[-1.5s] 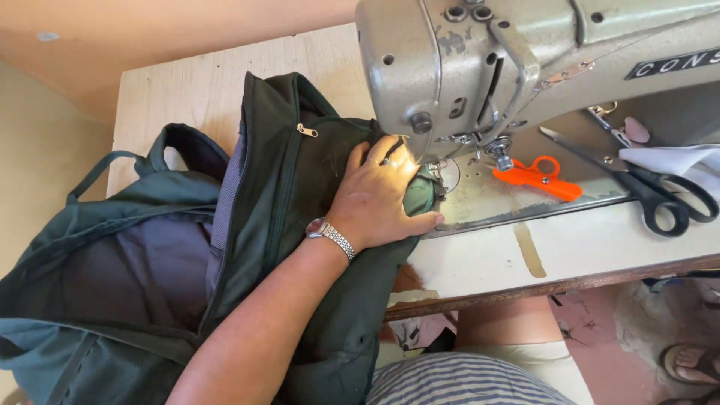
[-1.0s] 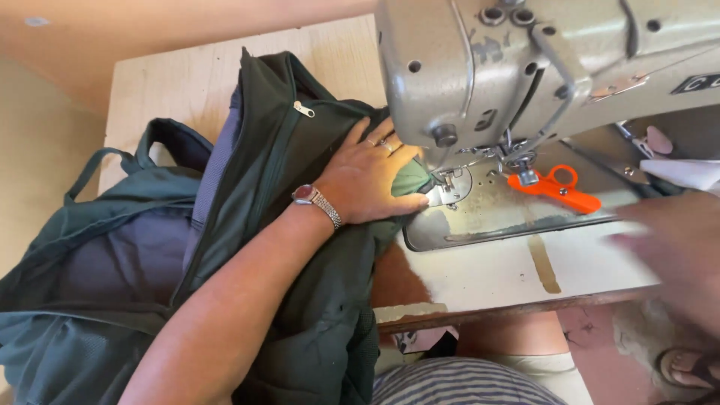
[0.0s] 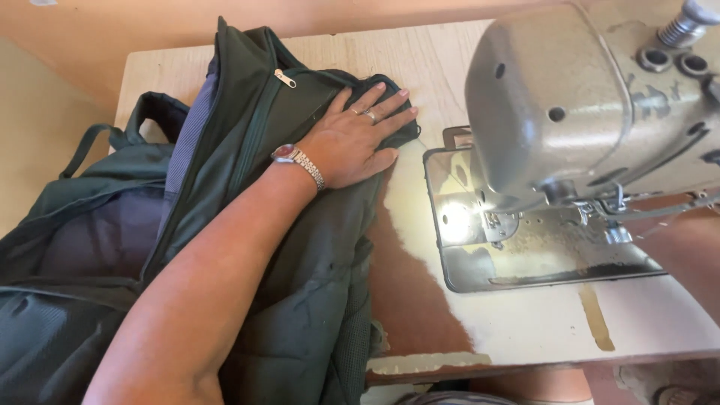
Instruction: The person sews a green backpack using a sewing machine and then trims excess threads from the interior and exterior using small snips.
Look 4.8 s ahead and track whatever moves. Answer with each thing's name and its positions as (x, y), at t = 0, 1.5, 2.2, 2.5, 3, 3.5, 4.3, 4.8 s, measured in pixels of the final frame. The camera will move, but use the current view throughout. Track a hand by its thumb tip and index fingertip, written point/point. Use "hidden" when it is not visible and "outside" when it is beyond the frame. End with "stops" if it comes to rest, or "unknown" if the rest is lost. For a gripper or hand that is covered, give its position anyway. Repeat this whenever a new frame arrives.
green backpack: (186, 219) (129, 347) (158, 356) (177, 357) (212, 330) (230, 337) (244, 297) (250, 251)
left hand: (389, 155)/(414, 114) (446, 390)/(461, 345) (419, 267)/(404, 267) (446, 308)/(431, 304) (473, 257)/(456, 257) (483, 252)/(480, 242) (489, 271)/(491, 211) (478, 253)/(467, 207)
right hand: (577, 166)/(577, 156) (448, 282)/(430, 246) (474, 276)/(419, 244) (463, 299)/(446, 302) (510, 307)/(506, 289) (525, 304)/(518, 289) (521, 267)/(532, 257) (491, 257)/(505, 225)

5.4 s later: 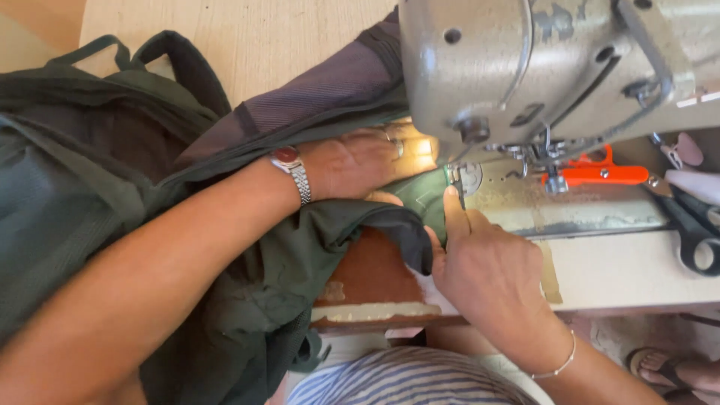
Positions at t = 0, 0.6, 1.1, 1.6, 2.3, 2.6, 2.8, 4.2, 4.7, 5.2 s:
green backpack: (180, 202) (189, 278) (190, 282) (197, 275) (179, 281) (180, 268) (182, 271) (180, 266) (183, 265) (177, 273)
left hand: (409, 208)/(431, 166) (408, 318)/(406, 313) (421, 276)/(436, 239) (447, 267)/(459, 255) (425, 262)/(459, 240) (412, 231)/(424, 200) (429, 214)/(438, 181) (440, 210)/(426, 192) (427, 204)/(422, 193) (432, 212)/(425, 196)
right hand: (430, 229)/(455, 185) (525, 272)/(515, 244) (509, 222)/(476, 212) (504, 220)/(459, 204) (484, 209)/(475, 190) (469, 200)/(468, 190) (466, 196)/(468, 190) (455, 196)/(462, 195) (454, 196)/(466, 197) (457, 214)/(455, 205)

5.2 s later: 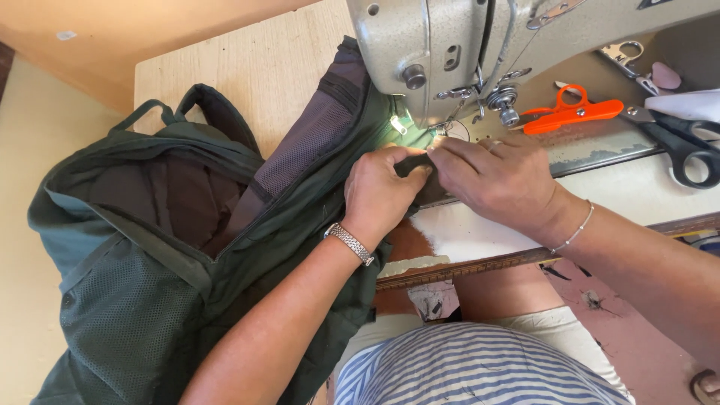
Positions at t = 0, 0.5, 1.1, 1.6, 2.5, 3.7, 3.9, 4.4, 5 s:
left hand: (426, 171)/(421, 161) (424, 171)/(419, 167) (418, 165)/(419, 164) (426, 159)/(421, 162) (421, 157)/(421, 151) (452, 196)/(450, 193) (450, 213)/(451, 196) (467, 227)/(440, 195) (437, 204)/(450, 196)
right hand: (441, 162)/(439, 155) (443, 165)/(434, 155) (448, 269)/(478, 260) (442, 149)/(441, 143) (443, 149)/(442, 144) (470, 173)/(466, 172) (474, 183)/(473, 177) (455, 186)/(467, 169) (453, 167)/(471, 158)

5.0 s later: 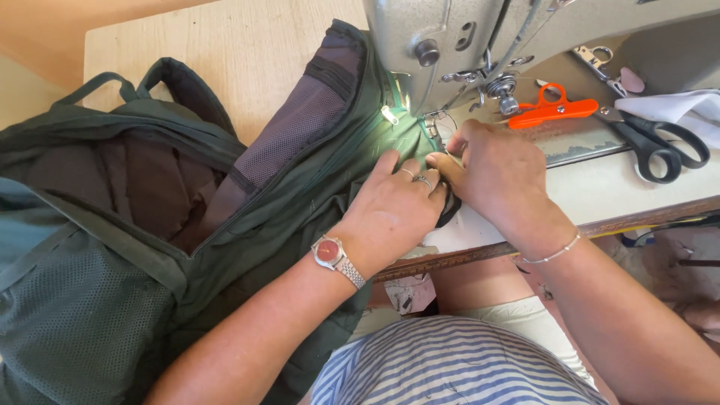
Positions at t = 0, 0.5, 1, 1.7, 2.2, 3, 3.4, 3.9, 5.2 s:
green backpack: (212, 236) (209, 237) (214, 230) (213, 232) (215, 231) (217, 228) (218, 228) (217, 219) (218, 211)
left hand: (425, 197)/(438, 189) (438, 188)/(440, 191) (430, 170)/(438, 170) (431, 174)/(437, 171) (429, 192)/(451, 180) (437, 197)/(450, 196) (441, 209)/(448, 170) (429, 209)/(444, 172) (429, 203)/(441, 163)
right hand: (440, 160)/(457, 153) (462, 171)/(463, 165) (464, 182)/(465, 156) (468, 189)/(461, 186) (463, 189)/(465, 165) (460, 210)/(462, 206) (470, 217)/(462, 206) (458, 156)/(444, 144) (466, 151)/(439, 137)

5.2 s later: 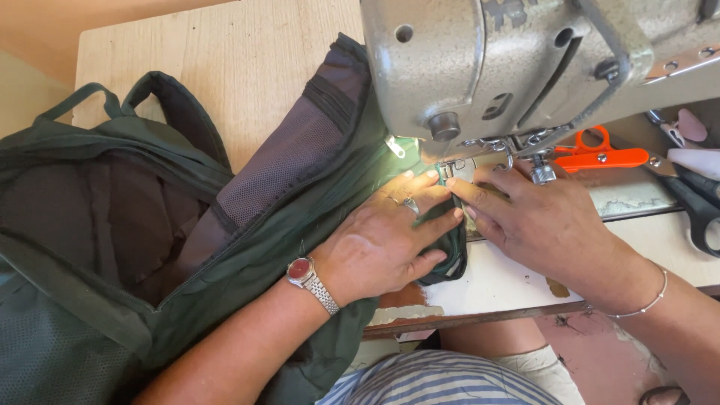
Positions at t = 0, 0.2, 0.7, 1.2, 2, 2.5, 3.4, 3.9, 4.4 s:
green backpack: (200, 256) (199, 255) (196, 264) (195, 275) (193, 267) stops
left hand: (438, 256)/(456, 213) (437, 245)/(453, 204) (436, 244)/(442, 247) (445, 286)/(448, 252) (433, 235)/(435, 239) (441, 229)/(441, 249) (453, 237)/(457, 234) (426, 244)/(460, 230) (439, 243)/(461, 223)
right hand: (486, 201)/(456, 184) (482, 200)/(460, 185) (478, 211)/(460, 203) (484, 222)/(457, 217) (488, 250)/(471, 247) (490, 254)/(475, 256) (487, 251)/(465, 242) (479, 203)/(461, 187) (479, 212)/(459, 202)

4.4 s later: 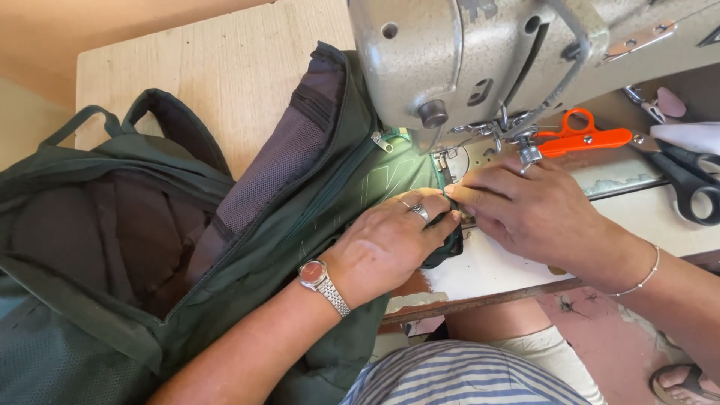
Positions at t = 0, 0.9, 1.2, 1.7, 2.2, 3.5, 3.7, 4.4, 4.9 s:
green backpack: (202, 264) (199, 264) (196, 269) (191, 270) (187, 277) (192, 272) (192, 271) (194, 267) (195, 273)
left hand: (437, 231)/(456, 209) (419, 228)/(431, 230) (437, 259)/(421, 255) (412, 262)/(418, 243) (428, 274)/(403, 255) (402, 210)/(411, 221) (439, 209)/(430, 227) (423, 245)/(444, 227) (423, 239)/(451, 227)
right hand: (472, 198)/(452, 189) (474, 194)/(452, 186) (469, 195)/(450, 188) (478, 195)/(451, 198) (475, 197)/(459, 204) (491, 223)/(455, 214) (483, 229)/(458, 225) (485, 222)/(467, 199) (482, 227)/(456, 210)

